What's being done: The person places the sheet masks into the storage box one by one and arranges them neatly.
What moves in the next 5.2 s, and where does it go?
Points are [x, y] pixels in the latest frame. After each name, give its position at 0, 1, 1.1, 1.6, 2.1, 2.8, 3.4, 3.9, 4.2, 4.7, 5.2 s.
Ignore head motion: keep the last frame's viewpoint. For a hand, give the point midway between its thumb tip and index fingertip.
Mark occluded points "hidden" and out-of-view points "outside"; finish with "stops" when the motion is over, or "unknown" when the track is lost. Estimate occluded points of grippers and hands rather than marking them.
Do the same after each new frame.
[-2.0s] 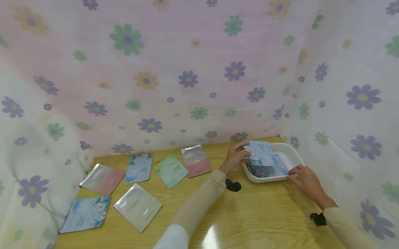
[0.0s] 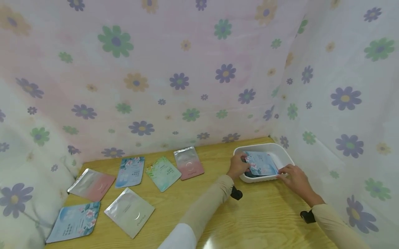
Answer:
left hand: [254, 162] [256, 163] [255, 163] [236, 165] [218, 171] [192, 175] [170, 180] [151, 183] [136, 184] [127, 193] [128, 196]

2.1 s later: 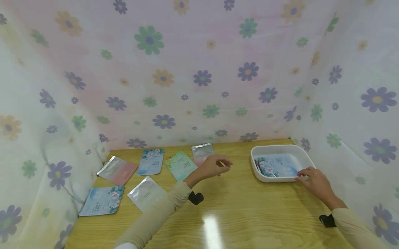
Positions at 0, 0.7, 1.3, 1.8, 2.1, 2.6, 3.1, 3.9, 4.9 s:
silver and cream sheet mask packet: [148, 195] [148, 195] [148, 195] [148, 195] [148, 195] [148, 195] [152, 196] [151, 197] [163, 185]
left hand: [235, 167] [209, 169] [189, 172] [171, 173] [157, 173] [147, 182] [149, 184] [146, 187] [155, 180]

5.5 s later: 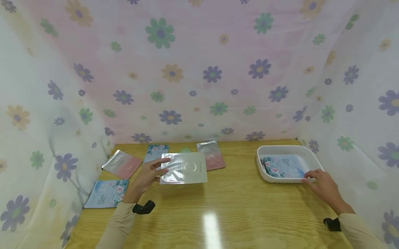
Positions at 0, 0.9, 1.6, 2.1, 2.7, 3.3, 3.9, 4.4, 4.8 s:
silver and cream sheet mask packet: [184, 169] [206, 161] [222, 165] [240, 159] [262, 154] [281, 154] [283, 159] [287, 163] [287, 164]
left hand: [172, 165] [193, 157] [210, 157] [228, 153] [252, 148] [273, 148] [279, 153] [283, 158] [281, 157]

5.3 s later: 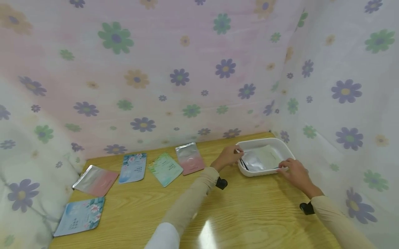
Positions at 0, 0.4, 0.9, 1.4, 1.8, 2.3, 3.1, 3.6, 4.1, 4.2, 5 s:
green floral sheet mask packet: [165, 169] [165, 169] [165, 169] [165, 169] [165, 169] [162, 169] [167, 168] [167, 170] [169, 172] [171, 173] [177, 174]
left hand: [248, 154] [229, 155] [202, 152] [183, 153] [169, 153] [164, 157] [166, 161] [166, 163] [170, 166] [171, 168] [177, 169]

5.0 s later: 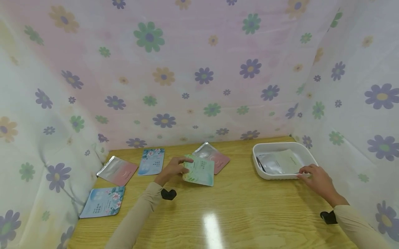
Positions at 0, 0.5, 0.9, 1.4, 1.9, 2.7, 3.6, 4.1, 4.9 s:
green floral sheet mask packet: [199, 170] [207, 165] [217, 163] [234, 158] [249, 154] [267, 154] [278, 160] [278, 161] [282, 163]
left hand: [194, 167] [201, 160] [211, 159] [227, 154] [243, 152] [263, 151] [277, 157] [272, 158] [275, 160]

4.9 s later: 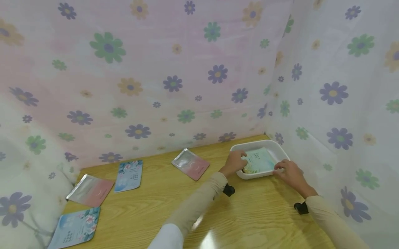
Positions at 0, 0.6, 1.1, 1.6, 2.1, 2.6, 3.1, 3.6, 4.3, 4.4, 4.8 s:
pink and silver sheet mask packet: [191, 165] [191, 165] [191, 165] [186, 163] [191, 163] [196, 170] [200, 177] [201, 170] [206, 166] [207, 165] [214, 161]
left hand: [250, 159] [221, 155] [199, 157] [188, 157] [190, 162] [195, 164] [197, 167] [197, 163] [205, 157] [207, 157] [214, 155]

